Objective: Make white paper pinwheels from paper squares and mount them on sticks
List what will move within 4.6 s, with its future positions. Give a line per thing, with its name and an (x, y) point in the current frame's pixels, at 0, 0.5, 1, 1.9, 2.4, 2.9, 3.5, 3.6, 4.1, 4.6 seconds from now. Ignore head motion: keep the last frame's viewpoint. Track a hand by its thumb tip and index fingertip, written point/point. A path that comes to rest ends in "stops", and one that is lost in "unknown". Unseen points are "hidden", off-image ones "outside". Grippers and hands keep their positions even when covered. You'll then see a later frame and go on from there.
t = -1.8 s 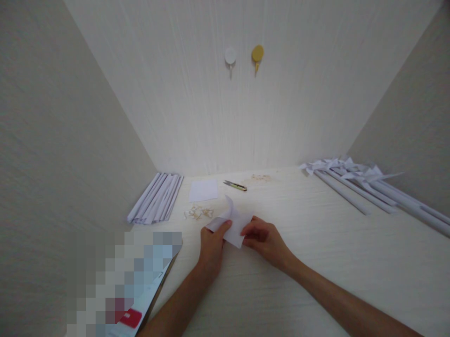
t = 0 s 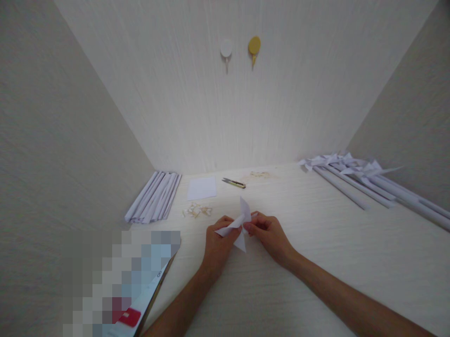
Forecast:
white paper pinwheel: (241, 225) (242, 225) (241, 235) (243, 246) (233, 226) (237, 220) (241, 220) stops
left hand: (241, 226)/(243, 231) (244, 227)/(245, 231) (231, 221)/(240, 232) (241, 244)/(247, 242) (231, 220)/(232, 219) (237, 224)/(237, 223) (239, 225)/(239, 226) (239, 225)/(240, 226) (242, 226)/(241, 228) (241, 228)/(241, 232)
right hand: (243, 225)/(249, 234) (247, 224)/(259, 219) (244, 233)/(253, 218) (244, 242)/(248, 219) (241, 238)/(240, 233) (245, 223)/(246, 229) (244, 224)/(252, 232) (244, 224)/(252, 231) (244, 223)/(251, 231) (244, 226)/(256, 220)

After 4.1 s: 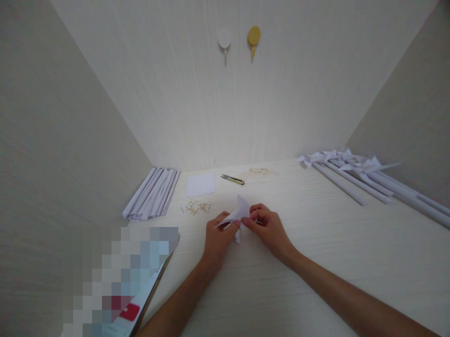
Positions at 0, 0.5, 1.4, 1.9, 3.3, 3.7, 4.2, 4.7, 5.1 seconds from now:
small wooden pin: hidden hidden hidden hidden hidden hidden hidden (201, 205) (220, 208)
left hand: (240, 222)/(239, 224) (240, 224)/(239, 228) (242, 223)/(243, 225) (240, 221)/(242, 222) (231, 217)/(235, 223) (231, 219)/(235, 223) stops
right hand: (242, 219)/(249, 227) (243, 222)/(254, 216) (245, 222)/(258, 213) (244, 222)/(252, 215) (237, 174)/(239, 176) (224, 181)/(226, 182) (203, 204)/(204, 203) (205, 209)/(205, 208) (221, 198)/(224, 198)

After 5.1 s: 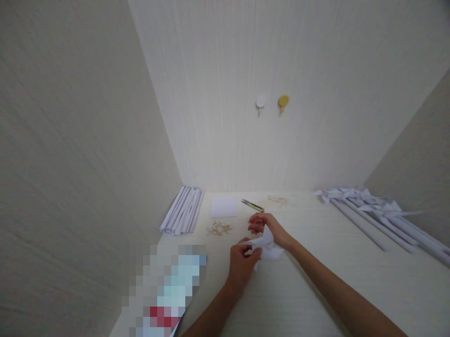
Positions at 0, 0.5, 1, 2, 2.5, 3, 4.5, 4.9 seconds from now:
white paper pinwheel: (265, 244) (249, 235) (253, 232) (257, 232) (260, 234) (259, 232) stops
small wooden pin: (246, 234) (275, 243) (262, 240) stops
left hand: (260, 249)/(263, 254) (248, 237)/(250, 243) (253, 235)/(256, 240) (257, 235)/(260, 238) (258, 239)/(261, 243) (257, 236)/(259, 237) (256, 237)/(256, 236) (256, 237)/(257, 240)
right hand: (249, 225)/(250, 224) (275, 242)/(275, 246) (265, 240)/(262, 246) (263, 239)/(262, 246) (263, 242)/(263, 250) (261, 239)/(261, 246) stops

